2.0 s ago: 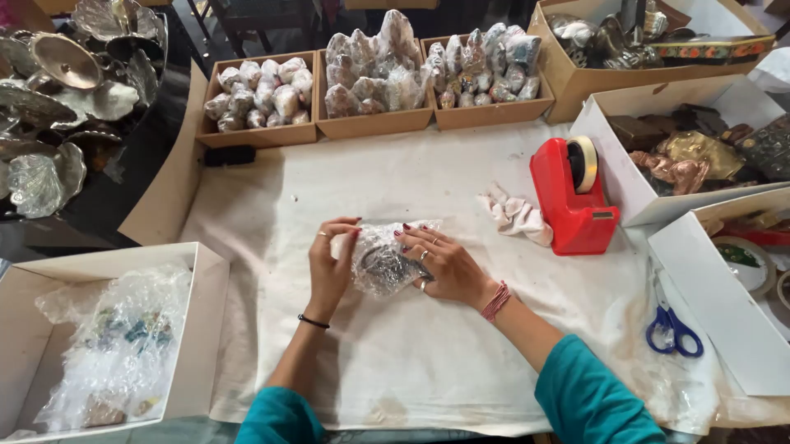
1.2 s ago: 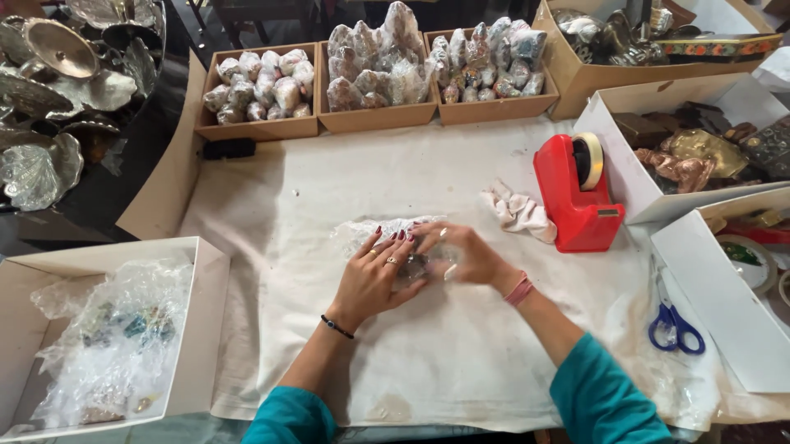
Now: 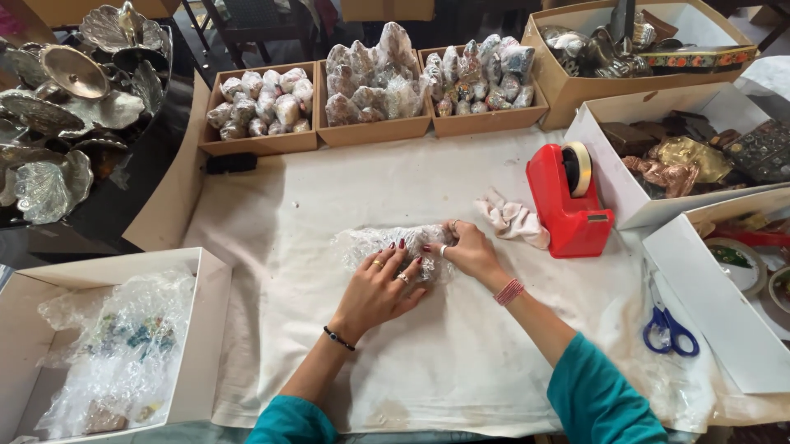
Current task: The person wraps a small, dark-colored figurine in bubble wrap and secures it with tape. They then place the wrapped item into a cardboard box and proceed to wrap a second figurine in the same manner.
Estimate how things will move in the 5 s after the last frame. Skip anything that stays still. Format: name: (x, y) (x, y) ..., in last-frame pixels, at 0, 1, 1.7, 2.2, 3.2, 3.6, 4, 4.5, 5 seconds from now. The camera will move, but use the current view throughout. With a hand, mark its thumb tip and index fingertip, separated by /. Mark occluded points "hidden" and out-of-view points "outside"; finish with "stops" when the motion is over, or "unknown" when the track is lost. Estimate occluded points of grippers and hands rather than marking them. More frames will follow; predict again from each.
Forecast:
small dark figurine in bubble wrap: (401, 250) (397, 261) (401, 270) (395, 283) (397, 282) (398, 284) (398, 284) (402, 285) (407, 255)
left hand: (422, 289)/(416, 261) (394, 256)/(370, 213) (397, 261)/(389, 246) (390, 259)/(397, 250) (388, 251)/(394, 244) (389, 251)/(396, 247) (393, 251)/(398, 245) (392, 256)/(396, 251) (401, 227)/(407, 221)
right hand: (429, 248)/(438, 236) (405, 273)/(421, 238) (410, 257)/(410, 242) (407, 267)/(406, 260) (407, 257)/(409, 255) (410, 252)/(409, 253) (408, 255)/(411, 251) (411, 248)/(415, 248) (417, 215)/(418, 213)

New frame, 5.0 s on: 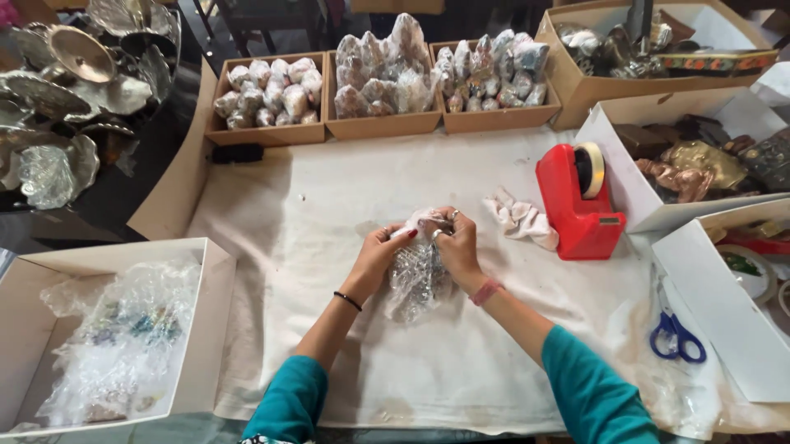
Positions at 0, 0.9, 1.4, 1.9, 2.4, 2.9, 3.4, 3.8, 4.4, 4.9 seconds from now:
small dark figurine in bubble wrap: (415, 263) (413, 242) (414, 236) (407, 231) (409, 227) (410, 228) (417, 230) stops
left hand: (410, 234)/(415, 228) (403, 209)/(410, 203) (414, 221)/(411, 211) (411, 216)/(392, 200) (403, 209)/(392, 199) (415, 213)/(393, 200) (428, 224)/(410, 208) (432, 225)/(412, 208) stops
right hand: (426, 222)/(428, 220) (412, 215)/(411, 201) (425, 202)/(426, 197) (425, 211)/(416, 199) (425, 226)/(412, 211) (449, 219)/(450, 210) (442, 210)/(443, 206) (455, 202)/(459, 186) (619, 193)/(625, 198) (637, 206)/(626, 207)

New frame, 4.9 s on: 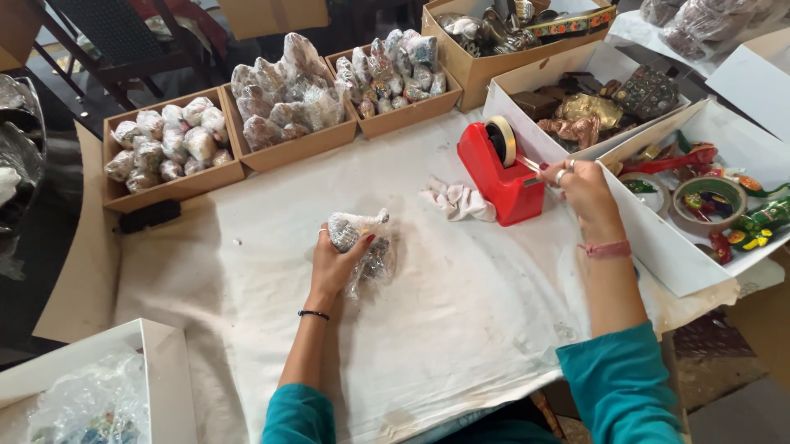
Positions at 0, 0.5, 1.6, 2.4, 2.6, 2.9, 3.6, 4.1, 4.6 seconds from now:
strip of clear tape: (530, 163) (539, 193) (369, 230) (367, 237) (366, 238) hidden hidden hidden hidden
right hand: (551, 170)/(542, 173) (546, 200)/(544, 199) (376, 226)/(378, 234) (375, 235)/(381, 249) (371, 235)/(384, 253) (373, 247)/(401, 247) (384, 235)/(391, 240) (374, 247)/(382, 244) (371, 242)/(368, 226)

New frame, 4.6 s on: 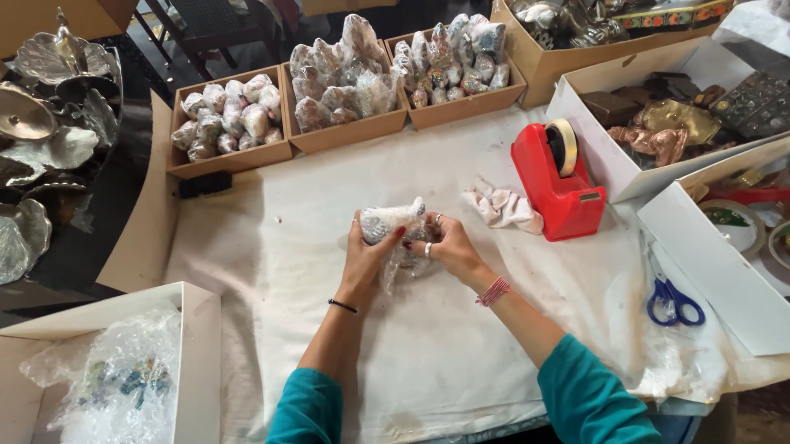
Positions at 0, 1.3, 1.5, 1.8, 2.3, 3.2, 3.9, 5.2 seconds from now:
small dark figurine in bubble wrap: (400, 236) (405, 239) (402, 241) (399, 251) (399, 263) (412, 239) (407, 254) (399, 252)
left hand: (400, 229)/(386, 213) (393, 243)/(400, 226) (393, 249)/(405, 224) (377, 250)/(410, 226) (384, 250)/(435, 250) (405, 240)/(415, 238) (396, 239)/(404, 243) (380, 241)/(376, 228)
right hand: (410, 245)/(410, 227) (476, 186)/(466, 183) (438, 217)/(423, 213) (444, 212)/(431, 217) (406, 264)/(405, 217) (420, 228)/(427, 222) (428, 233)/(429, 238) (409, 250)/(411, 242)

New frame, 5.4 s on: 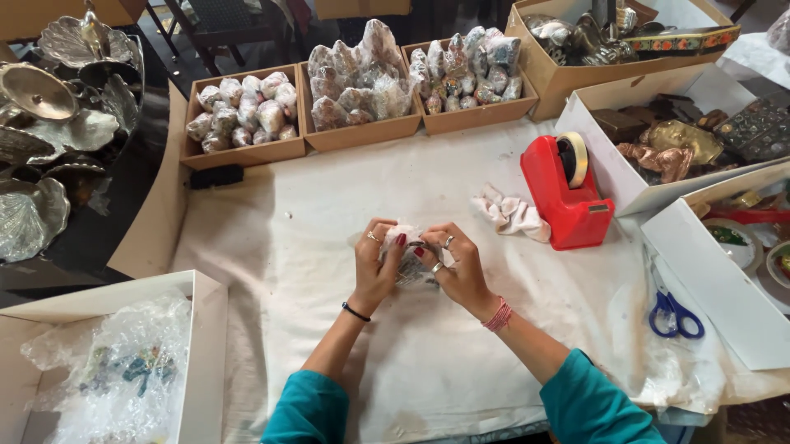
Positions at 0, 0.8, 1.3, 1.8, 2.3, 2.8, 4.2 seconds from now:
left hand: (400, 237)/(400, 234) (403, 222)/(394, 247) (390, 243)/(396, 244) (397, 238)/(393, 241) (404, 235)/(395, 238) (401, 228)/(413, 249) (417, 244)/(426, 232)
right hand: (419, 250)/(422, 240) (419, 256)/(417, 242) (419, 258)/(416, 249) (421, 254)/(417, 242) (420, 258)/(428, 227) (417, 267)/(405, 247) (437, 248)/(430, 222)

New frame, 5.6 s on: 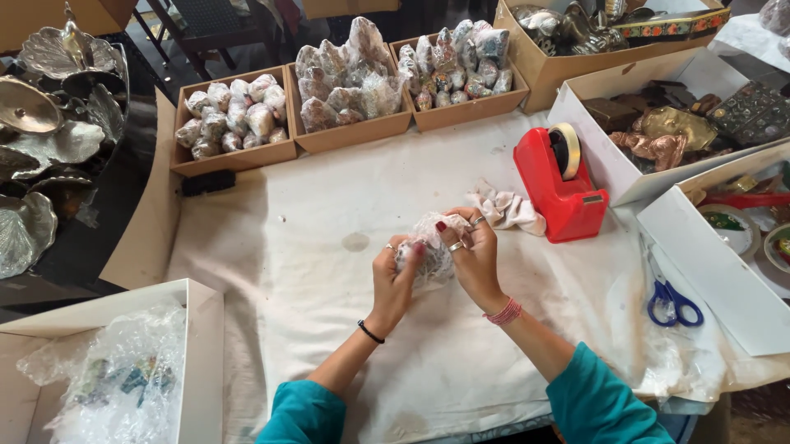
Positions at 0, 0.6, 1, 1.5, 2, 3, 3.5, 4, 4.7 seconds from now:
small dark figurine in bubble wrap: (428, 247) (427, 251) (423, 251) (441, 236) (434, 246) (425, 251) (428, 254) (409, 241) (421, 244)
left hand: (416, 243)/(425, 243) (411, 247)/(421, 257) (411, 245)/(416, 238) (406, 252)/(411, 225) (407, 240)/(410, 230) (411, 243)/(421, 231) (402, 250)/(422, 239) (390, 233)/(403, 235) (408, 240)/(416, 235)
right hand: (441, 225)/(445, 217) (431, 241)/(437, 225) (421, 246)/(412, 239) (444, 224)/(440, 215) (428, 236)/(423, 227) (428, 240)/(424, 228) (433, 237)/(429, 228) (462, 232)/(451, 211) (431, 251)/(439, 233)

